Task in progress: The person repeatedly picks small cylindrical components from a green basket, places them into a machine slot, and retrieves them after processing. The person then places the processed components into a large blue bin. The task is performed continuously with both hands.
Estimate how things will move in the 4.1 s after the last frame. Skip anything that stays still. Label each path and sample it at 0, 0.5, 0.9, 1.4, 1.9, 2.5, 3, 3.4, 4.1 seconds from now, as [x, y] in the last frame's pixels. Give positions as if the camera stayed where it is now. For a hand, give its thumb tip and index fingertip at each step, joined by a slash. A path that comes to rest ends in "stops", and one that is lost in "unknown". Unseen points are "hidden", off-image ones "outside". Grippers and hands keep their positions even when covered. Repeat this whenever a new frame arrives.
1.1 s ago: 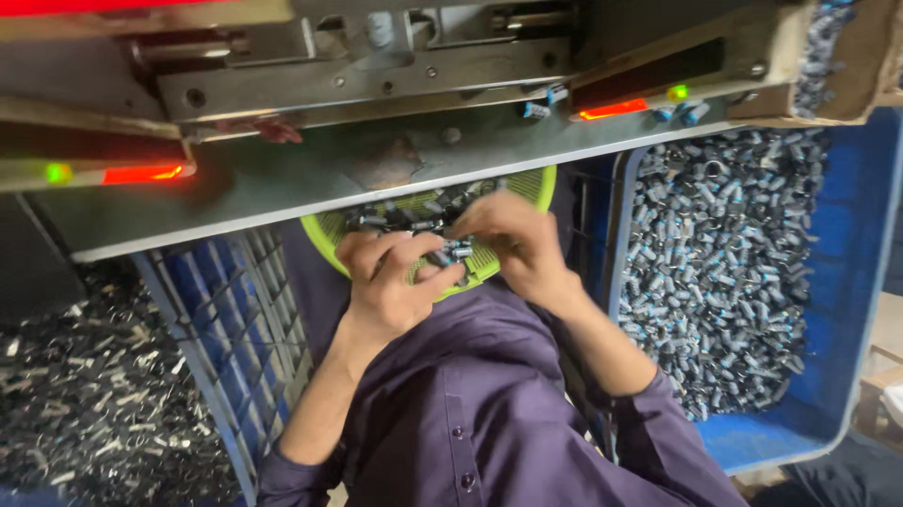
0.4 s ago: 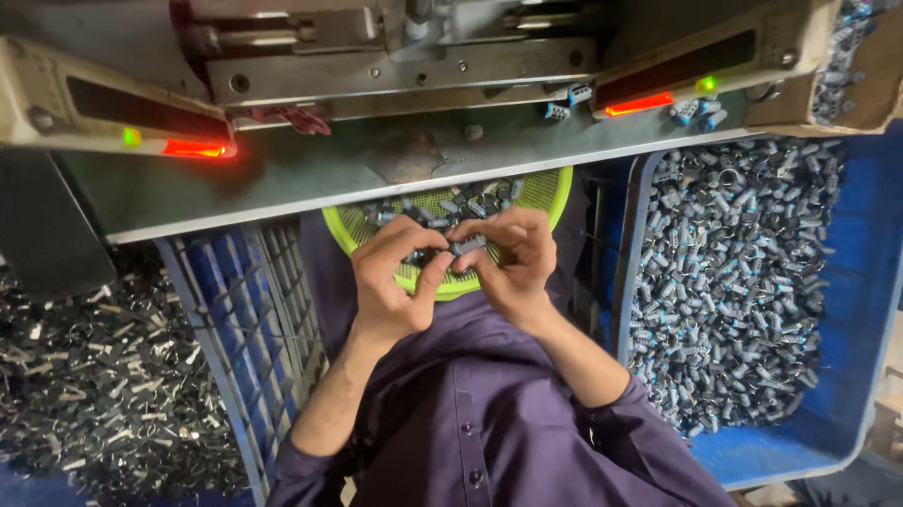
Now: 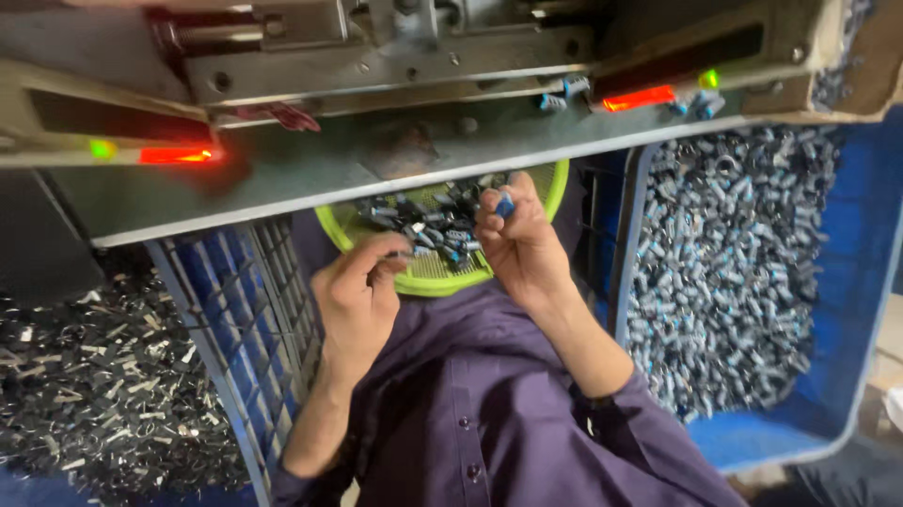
grey and blue cylindrical component: [504, 206] [409, 18] hidden hidden hidden hidden hidden hidden hidden
grey and blue cylindrical component: hidden hidden hidden [402, 280] [416, 257] [485, 86] outside [407, 0] [407, 0]
small dark metal clip: hidden hidden hidden [365, 292] [393, 288] hidden hidden hidden hidden
left hand: [392, 258]/[402, 247] [393, 272]/[402, 283] [382, 267]/[387, 284] [383, 286]/[377, 278] [385, 279]/[391, 265] [211, 324]/[295, 331] [299, 319]/[358, 301] [309, 322]/[353, 302] [244, 344]/[282, 317]
right hand: [498, 218]/[517, 194] [455, 38]/[452, 18] unknown

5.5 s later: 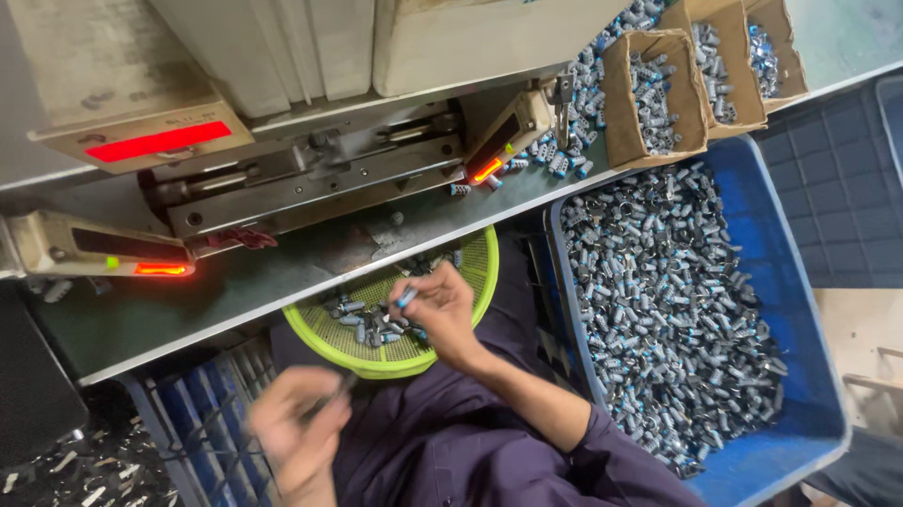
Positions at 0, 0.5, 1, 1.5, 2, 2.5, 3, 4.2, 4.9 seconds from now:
grey and blue cylindrical component: [405, 299] [369, 242] hidden hidden hidden hidden hidden hidden hidden
heap of grey and blue components: [581, 92] [581, 92] [581, 92] [581, 92] [581, 92] [581, 92] outside outside outside
left hand: [343, 379]/[330, 361] [389, 338]/[378, 315] [383, 334]/[372, 301] [376, 315]/[369, 305] [377, 313]/[364, 297] [377, 317]/[365, 305] [376, 317]/[360, 306] [374, 317]/[358, 298] [370, 322]/[356, 308]
right hand: [397, 300]/[418, 283] [378, 238]/[394, 228] [333, 207]/[311, 184] [579, 178]/[567, 177] outside [620, 0]/outside outside outside outside

